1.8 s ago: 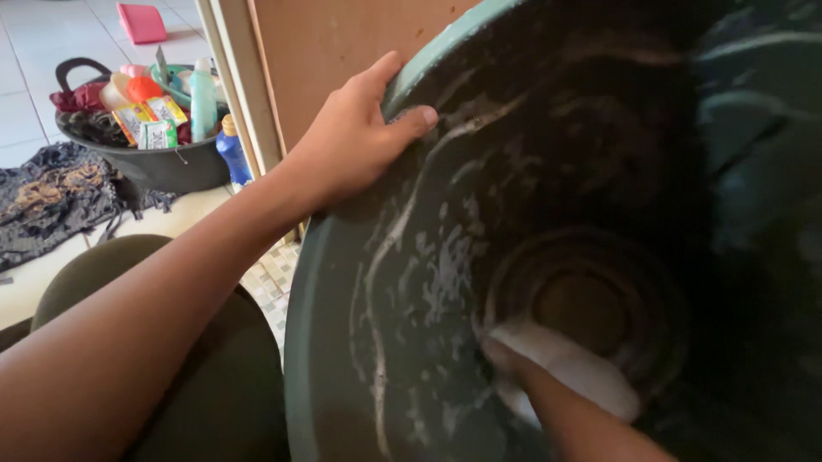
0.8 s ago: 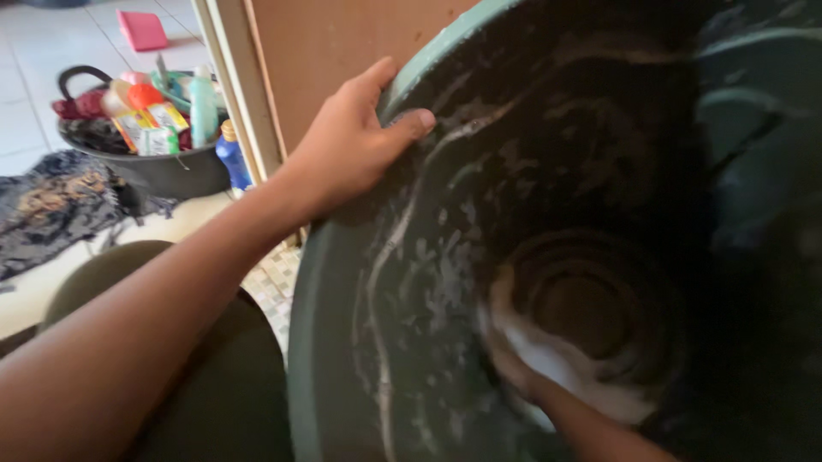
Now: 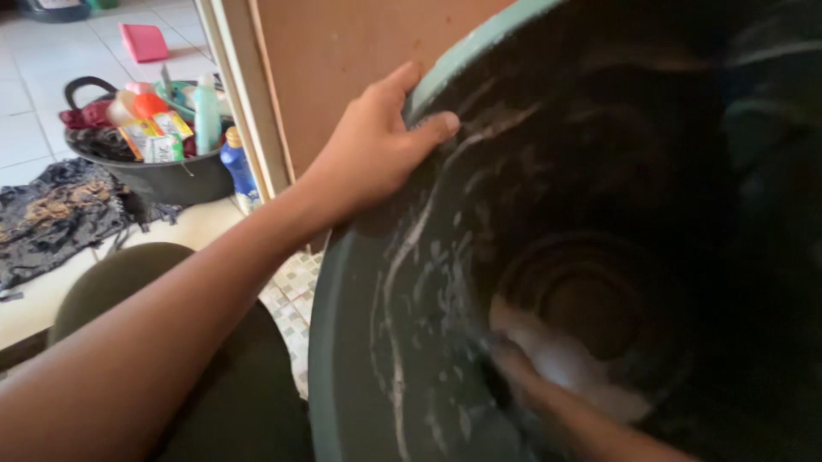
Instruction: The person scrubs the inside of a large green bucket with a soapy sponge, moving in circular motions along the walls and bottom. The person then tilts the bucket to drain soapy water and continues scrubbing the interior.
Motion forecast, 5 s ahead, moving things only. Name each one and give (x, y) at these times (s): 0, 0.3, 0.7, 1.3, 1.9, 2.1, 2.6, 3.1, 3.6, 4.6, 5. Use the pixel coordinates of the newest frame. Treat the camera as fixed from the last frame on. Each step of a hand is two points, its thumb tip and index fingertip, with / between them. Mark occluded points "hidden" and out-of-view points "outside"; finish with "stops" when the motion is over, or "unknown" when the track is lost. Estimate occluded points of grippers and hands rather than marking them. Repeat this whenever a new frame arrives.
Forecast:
large green plastic bucket: (606, 237) (612, 246) (669, 274) (678, 308) (638, 302) (646, 305) (768, 357) (769, 347) outside outside (769, 350)
soapy gray scrubbing sponge: (495, 372) (476, 324) (534, 417) (644, 290) (636, 306) (661, 284) (764, 296) hidden hidden hidden hidden
left hand: (448, 124)/(428, 102) (462, 104)/(433, 55) (566, 68)/(566, 5) (521, 68)/(530, 8) (493, 64)/(495, 15) (509, 57)/(514, 4) (630, 61)/outside outside outside (680, 180)/(650, 165) (533, 212)/(532, 230)
right hand: (483, 338)/(473, 343) (481, 330)/(490, 327) (540, 411)/(526, 416) (658, 309)/(625, 289) (662, 328)/(605, 292) (681, 308)/(620, 277) (783, 320)/(759, 292) outside outside outside outside

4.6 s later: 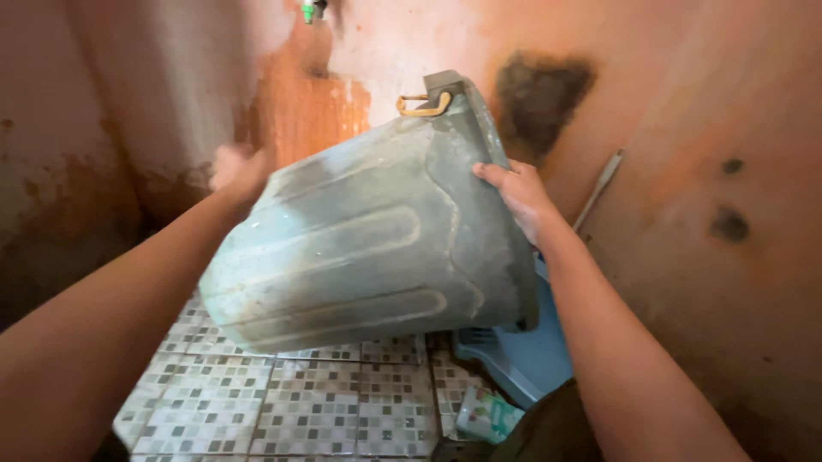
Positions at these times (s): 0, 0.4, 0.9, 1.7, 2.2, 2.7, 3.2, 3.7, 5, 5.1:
large green plastic bucket: (379, 237) (375, 233) (370, 234) (376, 208) (390, 201) (394, 198) (406, 193) (418, 194) (310, 246) (286, 252)
left hand: (262, 156)/(244, 155) (200, 234)/(215, 249) (191, 216)/(222, 224) (133, 116)/(198, 160) (149, 76)/(212, 122) (150, 62)/(214, 109) (171, 41)/(240, 90) (188, 36)/(256, 83) (141, 284)/(63, 294) (140, 286)/(45, 276)
right hand: (477, 168)/(473, 174) (481, 170)/(480, 179) (499, 168)/(507, 188) (553, 165)/(550, 176) (576, 183)/(570, 193) (588, 190)/(580, 202) (605, 209)/(597, 222) (618, 229)/(609, 244) (424, 187)/(455, 205) (405, 183)/(436, 196)

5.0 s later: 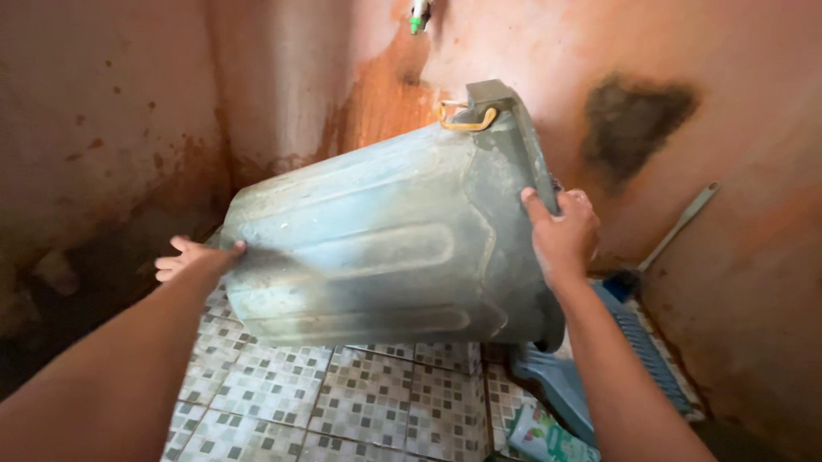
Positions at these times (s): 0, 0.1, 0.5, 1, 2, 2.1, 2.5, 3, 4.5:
large green plastic bucket: (398, 237) (385, 239) (386, 248) (375, 265) (305, 188) (311, 189) (315, 198) (284, 179) (262, 174)
soapy gray scrubbing sponge: hidden hidden hidden (412, 236) (236, 297) (191, 267) (396, 295) (296, 297) (241, 319)
left hand: (242, 251)/(181, 250) (244, 252)/(175, 233) (423, 259)/(389, 212) (307, 189)/(300, 172) (124, 110)/(115, 94) (122, 111)/(115, 98) (150, 129)/(134, 121) (130, 142)/(112, 152) (70, 123)/(11, 94)
right hand: (525, 193)/(551, 215) (509, 187)/(535, 204) (430, 161)/(446, 169) (409, 206)/(406, 200) (232, 299)/(231, 292) (207, 285)/(192, 266) (386, 301)/(376, 282) (292, 301)/(299, 288) (244, 329)/(252, 303)

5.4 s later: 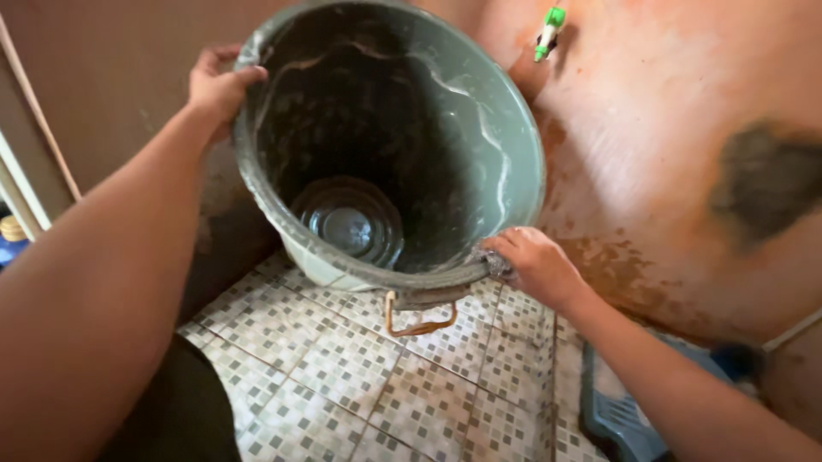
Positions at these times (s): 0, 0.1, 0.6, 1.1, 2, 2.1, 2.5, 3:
large green plastic bucket: (385, 160) (390, 160) (395, 150) (397, 150) (384, 144) (388, 144) (377, 142) (373, 142)
soapy gray scrubbing sponge: (497, 263) (493, 258) (442, 211) (443, 244) (402, 234) (419, 231) (432, 226) (455, 226)
left hand: (257, 75)/(236, 59) (274, 92)/(241, 89) (349, 183)/(345, 194) (369, 182)/(363, 191) (372, 172)/(367, 194) (373, 171)/(371, 190) stops
right hand: (508, 270)/(487, 243) (503, 270)/(485, 242) (421, 234)/(437, 202) (433, 232)/(443, 235) (404, 220)/(414, 222) (426, 222)/(435, 226) (432, 215)/(440, 218) (450, 217)/(459, 217)

